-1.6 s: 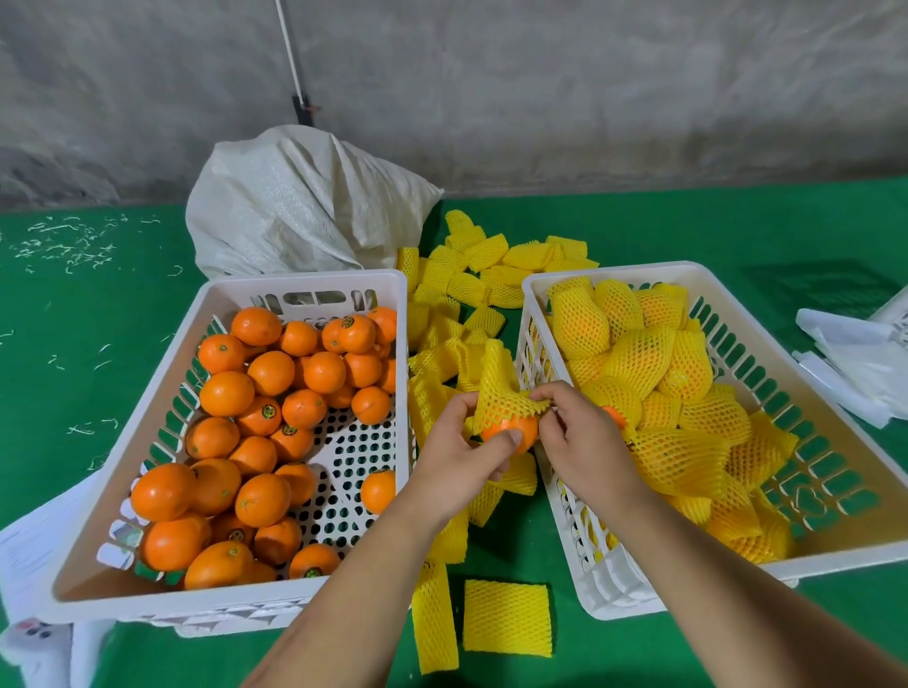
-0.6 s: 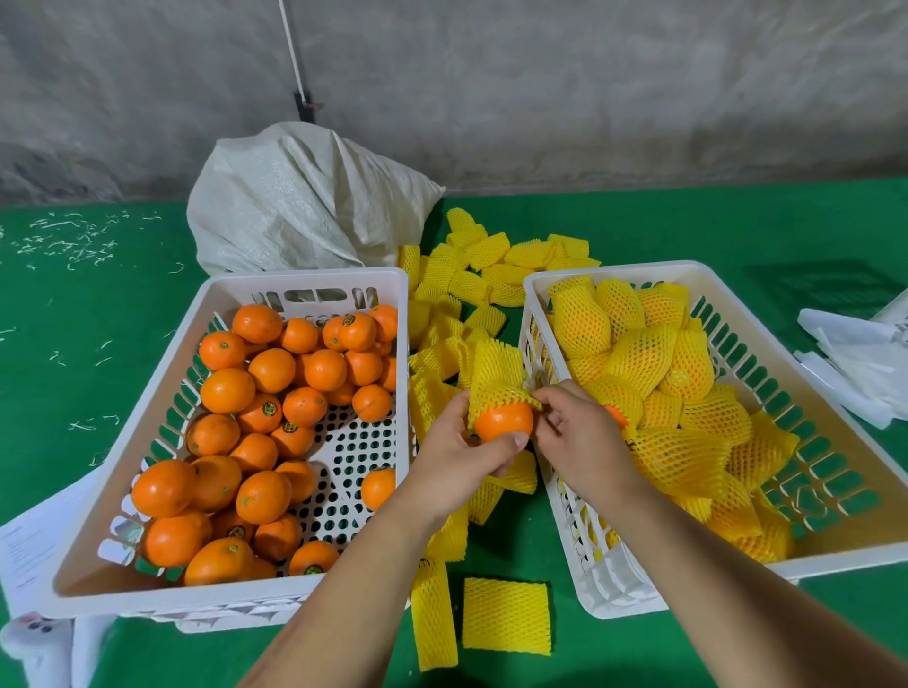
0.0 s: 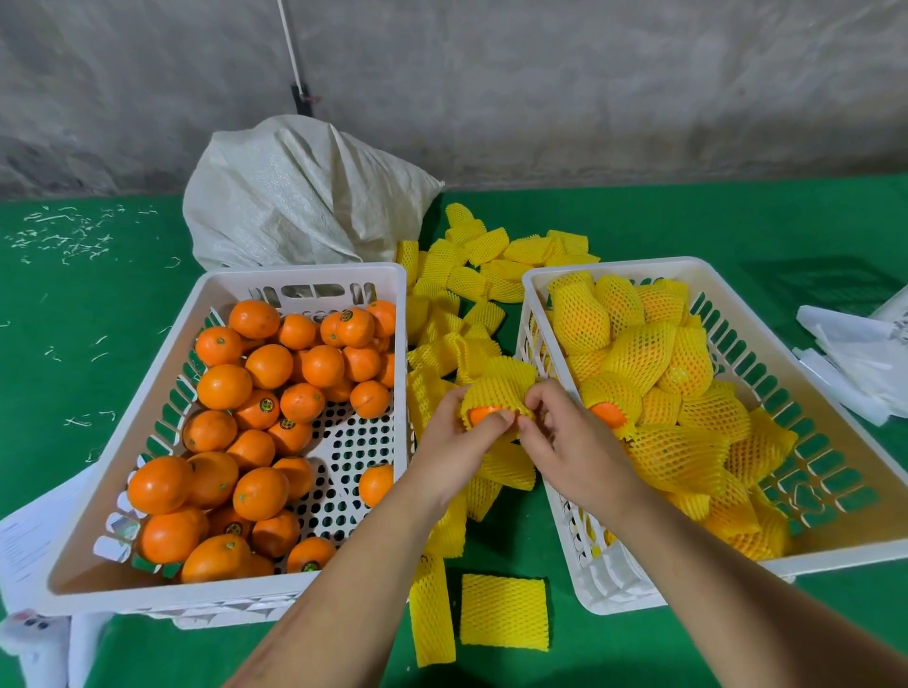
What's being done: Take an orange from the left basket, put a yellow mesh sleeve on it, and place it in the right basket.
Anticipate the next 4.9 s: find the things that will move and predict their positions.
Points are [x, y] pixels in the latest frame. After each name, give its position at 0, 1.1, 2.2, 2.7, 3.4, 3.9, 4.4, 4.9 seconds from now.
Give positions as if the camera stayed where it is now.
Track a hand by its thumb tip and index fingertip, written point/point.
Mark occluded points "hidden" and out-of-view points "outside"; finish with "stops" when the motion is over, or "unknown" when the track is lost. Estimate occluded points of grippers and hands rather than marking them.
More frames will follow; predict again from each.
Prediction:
orange: [491, 409] [490, 393] [628, 436] [662, 508] stops
yellow mesh sleeve: [497, 389] [491, 387] [626, 442] [666, 509] stops
orange: [376, 485] [376, 485] hidden hidden [363, 379] [490, 432] [503, 450] [488, 428]
yellow mesh sleeve: [504, 611] [504, 611] [504, 611] [504, 611] [498, 483] [526, 429] [500, 395] [500, 391]
left hand: [507, 404]/[486, 385] [504, 420]/[466, 377] [448, 408]/[417, 358] unknown
right hand: [519, 420]/[527, 413] [535, 425]/[526, 413] [588, 467]/[663, 392] [490, 574]/[487, 547] [494, 506]/[526, 468] [528, 421]/[512, 406] [517, 433]/[520, 414] [519, 423]/[510, 400]

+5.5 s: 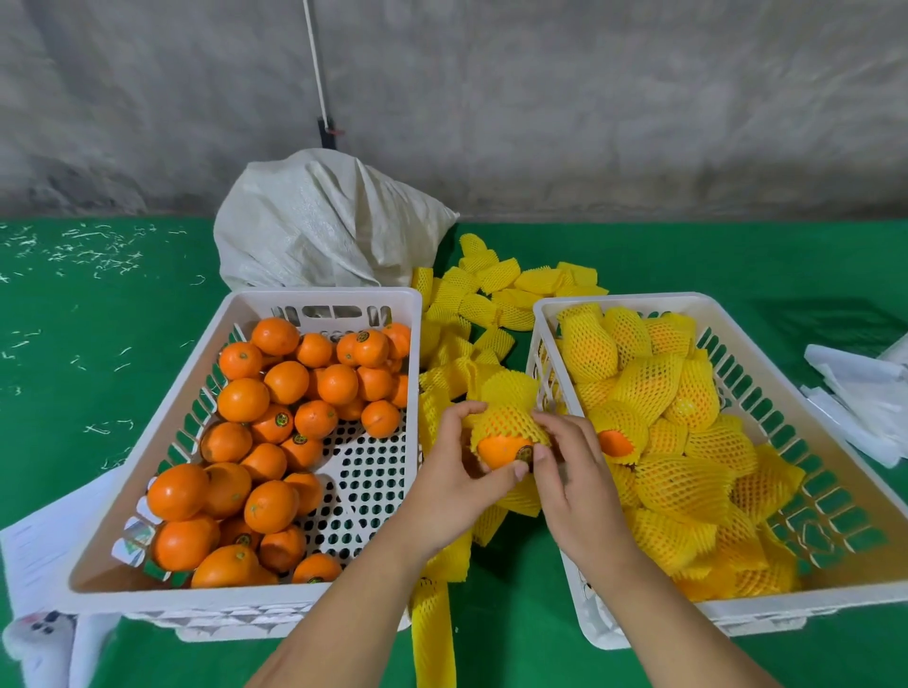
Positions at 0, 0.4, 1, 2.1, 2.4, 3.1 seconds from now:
orange: [505, 443] [512, 446] [502, 450] [490, 430] [502, 440] [619, 456]
yellow mesh sleeve: [508, 410] [506, 424] [505, 424] [494, 420] [506, 435] [619, 459]
left hand: [526, 461]/[490, 405] [525, 463]/[498, 415] [531, 460]/[488, 416] [512, 443]/[469, 403] [517, 471]/[484, 397] [540, 498]/[524, 426]
right hand: [541, 443]/[533, 411] [545, 439]/[540, 418] [543, 456]/[532, 439] [533, 456]/[531, 436] [535, 469]/[535, 449] [588, 482]/[644, 417]

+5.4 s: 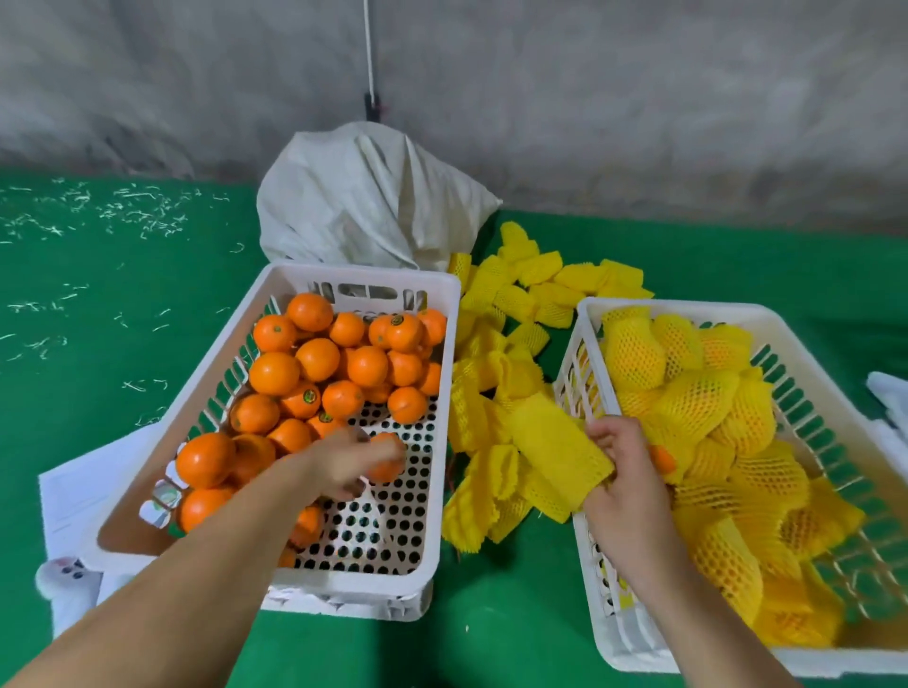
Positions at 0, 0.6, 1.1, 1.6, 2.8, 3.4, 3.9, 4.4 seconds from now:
orange: [383, 457] [558, 482] [552, 450] [537, 436] [553, 436] [560, 437] [535, 416] [719, 486]
yellow mesh sleeve: [558, 450] [570, 431] [559, 414] [564, 403] [556, 413] [555, 426] [529, 407] [694, 466]
left hand: [405, 450]/[384, 457] [554, 488]/[561, 460] [553, 462]/[545, 426] [553, 445]/[524, 395] [550, 435]/[536, 410] [564, 464]/[542, 397] [541, 441]/[503, 384] [530, 447]/[517, 391]
right hand: [570, 469]/[576, 434] [547, 492]/[568, 463] [573, 438]/[577, 421] [559, 453]/[564, 426] [591, 445]/[582, 432] [551, 462]/[574, 409] [552, 459]/[573, 402] [621, 480]/[705, 407]

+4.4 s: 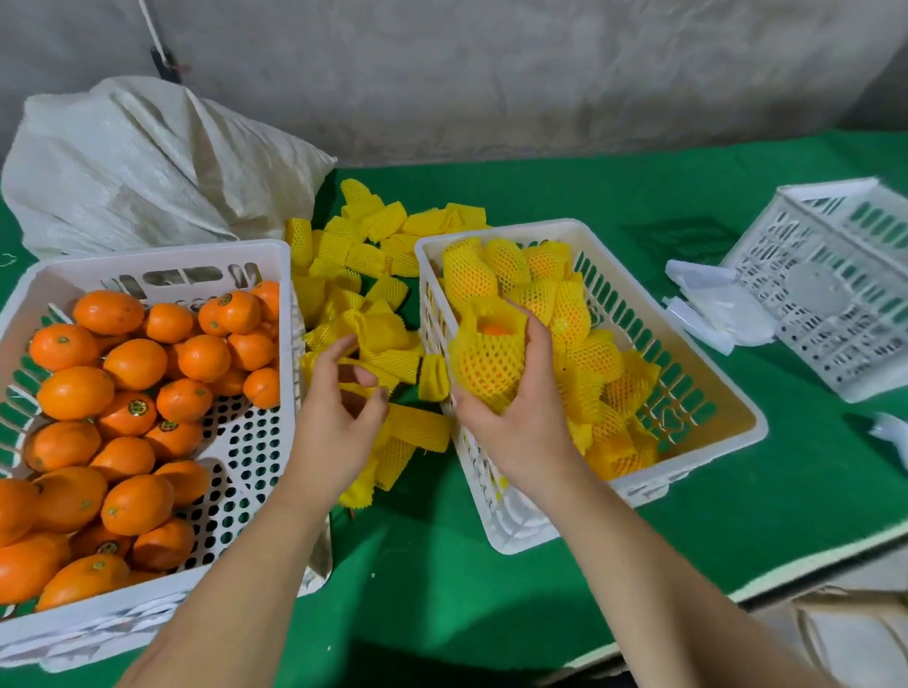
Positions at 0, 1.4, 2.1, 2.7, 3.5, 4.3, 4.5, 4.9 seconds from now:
orange: [264, 387] [264, 387] [264, 387] [270, 410] [371, 418] [348, 388] [373, 394] [344, 378]
yellow mesh sleeve: [417, 427] [417, 427] [417, 427] [381, 421] [406, 373] [377, 349] [388, 354] [359, 355]
left hand: [380, 388]/[354, 337] [388, 383]/[397, 372] [264, 462]/[275, 397] [262, 436]/[261, 381] [394, 448]/[400, 383] [385, 391]/[345, 336] [396, 417]/[363, 342] [370, 394]/[332, 352]
right hand: [451, 389]/[505, 305] [482, 418]/[490, 370] [421, 463]/[426, 444] [373, 421]/[373, 399] [432, 400]/[425, 371] [401, 401]/[396, 380] [406, 406]/[406, 385] [396, 422]/[400, 380]

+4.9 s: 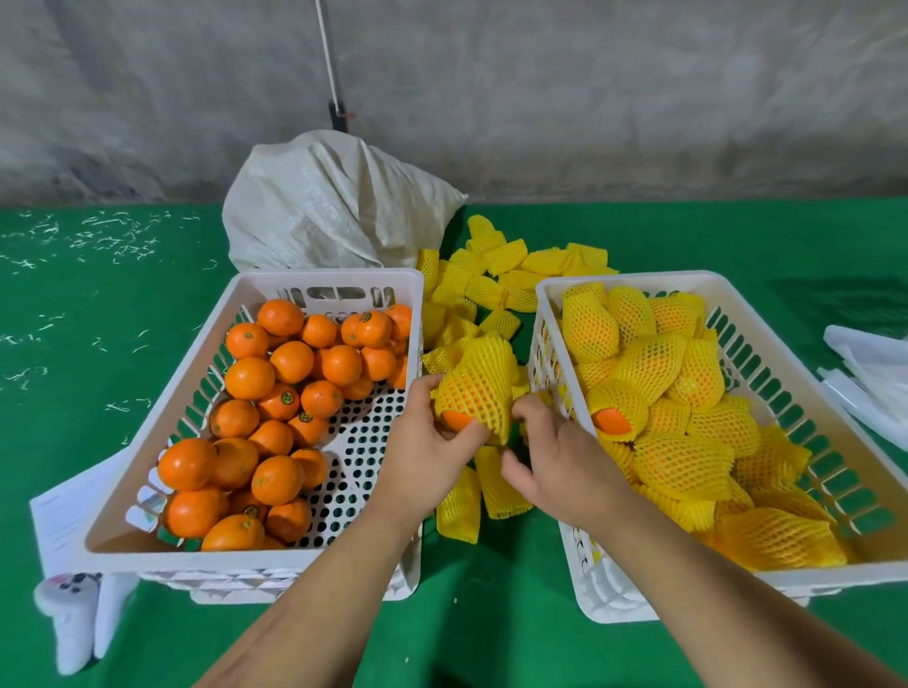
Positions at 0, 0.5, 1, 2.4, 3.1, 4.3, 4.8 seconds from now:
orange: [465, 406] [487, 417] [497, 412] [602, 409] hidden hidden hidden
yellow mesh sleeve: [478, 386] [485, 397] [497, 406] [592, 405] hidden hidden hidden
orange: [277, 479] [277, 479] [277, 479] [277, 479] [277, 479] [392, 393] [486, 474]
yellow mesh sleeve: [502, 485] [502, 485] [502, 485] [502, 485] [491, 470] [476, 415] [517, 400]
left hand: [485, 425]/[455, 379] [508, 439]/[472, 376] [512, 445]/[475, 369] [447, 407]/[446, 366] [433, 386]/[441, 374] [418, 386]/[377, 344] [491, 455]/[524, 428]
right hand: [504, 456]/[514, 416] [514, 438]/[516, 395] [504, 454]/[522, 391] [582, 443]/[631, 368] [479, 529]/[475, 508] [493, 411]/[493, 392] [523, 402]/[539, 392]

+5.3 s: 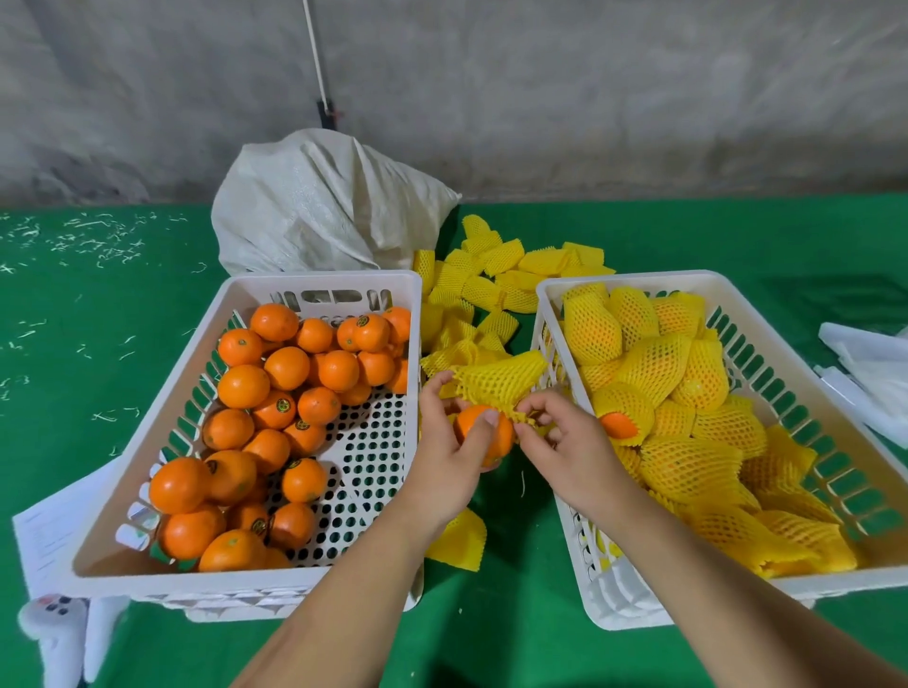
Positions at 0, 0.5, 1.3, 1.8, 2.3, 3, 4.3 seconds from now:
orange: [484, 434] [478, 430] [499, 425] [483, 406] [493, 410] [548, 440] [775, 471]
yellow mesh sleeve: [498, 382] [497, 393] [504, 400] [486, 397] [498, 402] [545, 438] [778, 476]
orange: [228, 477] [228, 477] [228, 477] [228, 477] [228, 477] [228, 477] [304, 500]
yellow mesh sleeve: [458, 540] [458, 540] [458, 540] [458, 540] [458, 540] [458, 540] [447, 525]
left hand: [489, 409]/[457, 368] [483, 423]/[469, 385] [526, 445]/[491, 384] [503, 421]/[479, 378] [519, 440]/[474, 386] [524, 475]/[523, 412] [337, 501]/[342, 443]
right hand: [517, 427]/[514, 414] [509, 445]/[509, 432] [544, 420]/[527, 393] [523, 442]/[524, 425] [534, 444]/[530, 426] [510, 470]/[566, 400] [468, 600]/[449, 549]

